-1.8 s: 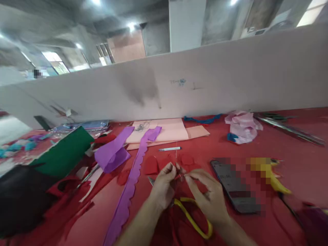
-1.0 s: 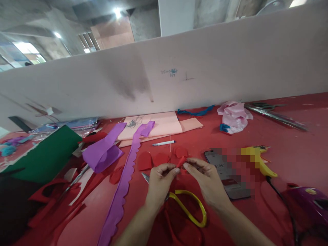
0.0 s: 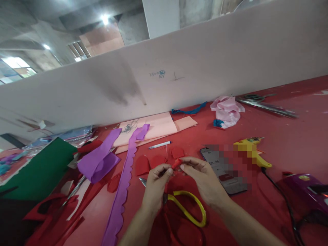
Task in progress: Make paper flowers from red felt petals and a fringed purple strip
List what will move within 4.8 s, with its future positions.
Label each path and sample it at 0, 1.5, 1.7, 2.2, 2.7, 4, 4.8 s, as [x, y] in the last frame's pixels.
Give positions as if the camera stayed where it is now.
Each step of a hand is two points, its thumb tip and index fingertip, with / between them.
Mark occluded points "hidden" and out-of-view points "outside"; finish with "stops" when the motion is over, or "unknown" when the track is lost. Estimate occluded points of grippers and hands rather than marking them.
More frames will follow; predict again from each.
small red felt flower bud on thin wire: [176, 165] [176, 169] [176, 172] [174, 173] [174, 168] [174, 163] [175, 165]
left hand: [174, 170]/[175, 172] [173, 172]/[172, 175] [173, 173]/[173, 176] [171, 173]/[171, 179] [171, 169]/[170, 179] [169, 169]/[171, 168] [168, 170]/[171, 167]
right hand: [180, 165]/[179, 164] [180, 171]/[178, 170] [181, 173]/[176, 170] [180, 174]/[176, 171] [180, 168]/[179, 167] [181, 167]/[178, 164] [182, 167]/[180, 167]

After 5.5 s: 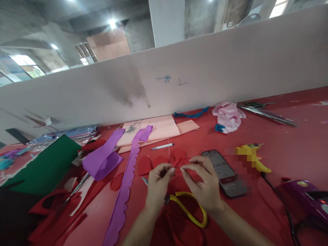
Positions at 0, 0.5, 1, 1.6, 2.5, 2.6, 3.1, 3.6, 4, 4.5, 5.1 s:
small red felt flower bud on thin wire: [178, 163] [179, 164] [179, 165] [178, 171] [178, 173] [178, 173] [179, 175] [178, 177] [179, 180] stops
left hand: [175, 169]/[175, 172] [174, 169]/[175, 169] [176, 169]/[177, 169] [172, 169]/[178, 168] [170, 168]/[176, 169] [171, 168]/[176, 169] [171, 171]/[178, 172] [170, 174]/[177, 175] [169, 179]/[178, 179] [171, 179]/[178, 182] [176, 181]/[177, 183]
right hand: [186, 169]/[183, 168] [184, 164]/[182, 163] [184, 165]/[185, 164] [181, 173]/[179, 171] [180, 173]/[180, 173] [180, 173]/[181, 171] [184, 175]/[178, 176] [182, 177]/[176, 178] [182, 178]/[179, 180] stops

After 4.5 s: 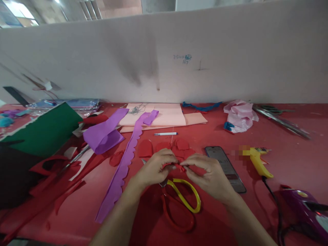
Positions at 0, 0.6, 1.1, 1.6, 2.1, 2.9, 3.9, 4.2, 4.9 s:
small red felt flower bud on thin wire: [181, 167] [181, 168] [183, 159] [173, 149] [177, 151] [176, 152] [174, 158] [175, 158] [176, 155]
left hand: [173, 166]/[180, 169] [178, 169]/[178, 170] [180, 161]/[182, 164] [175, 154]/[176, 157] [175, 155]/[176, 152] [168, 158]/[173, 155] [171, 152]/[172, 155] [172, 153]/[171, 156] [172, 155]/[173, 158]
right hand: [186, 168]/[180, 169] [187, 169]/[181, 169] [189, 160]/[187, 161] [177, 163]/[174, 153] [178, 160]/[176, 161] [179, 162]/[177, 163] [177, 165]/[178, 172] [178, 163]/[180, 171] [178, 163]/[181, 167]

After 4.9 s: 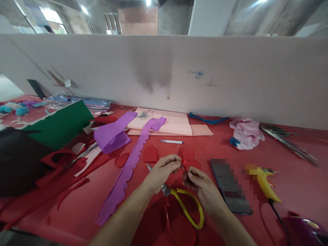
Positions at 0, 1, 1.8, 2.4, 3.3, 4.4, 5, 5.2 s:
small red felt flower bud on thin wire: [184, 165] [185, 163] [182, 163] [182, 165] [195, 162] [193, 156] [196, 159] [196, 159]
left hand: [181, 164]/[181, 167] [189, 169]/[189, 169] [187, 169]/[187, 168] [184, 166]/[189, 167] [194, 165]/[195, 164] [192, 161]/[188, 168] [194, 164]/[191, 172] [194, 163]/[195, 165]
right hand: [187, 173]/[188, 177] [187, 172]/[186, 175] [188, 171]/[186, 172] [187, 169]/[184, 165] [200, 167]/[199, 163] [202, 161]/[201, 154] [200, 163]/[199, 157] [200, 162]/[200, 160]

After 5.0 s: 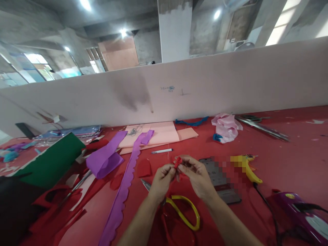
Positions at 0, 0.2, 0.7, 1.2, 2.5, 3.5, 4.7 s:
small red felt flower bud on thin wire: [178, 163] [178, 162] [176, 165] [179, 165] [177, 169] [177, 173] [179, 167]
left hand: [177, 167]/[178, 176] [177, 167]/[180, 169] [174, 166]/[175, 165] [174, 167]/[176, 167] [172, 166]/[176, 167] [173, 169]/[175, 172] [175, 166]/[177, 168]
right hand: [180, 165]/[179, 161] [180, 165]/[180, 163] [181, 165]/[181, 162] [181, 165]/[182, 164] [182, 167]/[181, 165] [183, 174]/[180, 174] [182, 169]/[181, 166]

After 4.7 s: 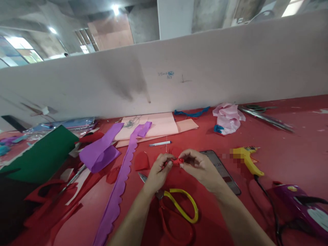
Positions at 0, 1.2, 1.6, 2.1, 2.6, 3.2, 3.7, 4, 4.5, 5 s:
small red felt flower bud on thin wire: [178, 161] [176, 158] [176, 157] [176, 160] [177, 162] [176, 156] [172, 160] stops
left hand: [173, 160]/[176, 162] [174, 159]/[172, 167] [173, 160]/[172, 169] [174, 163]/[174, 170] [176, 168]/[174, 174] [172, 160]/[172, 159] [168, 161]/[169, 163] stops
right hand: [181, 164]/[180, 161] [181, 158]/[183, 161] [181, 159]/[182, 158] [183, 164]/[180, 162] [183, 166]/[179, 166] [176, 161]/[176, 158] [178, 161]/[174, 159] [178, 161]/[174, 160] [178, 161]/[174, 160] [175, 163]/[173, 163]

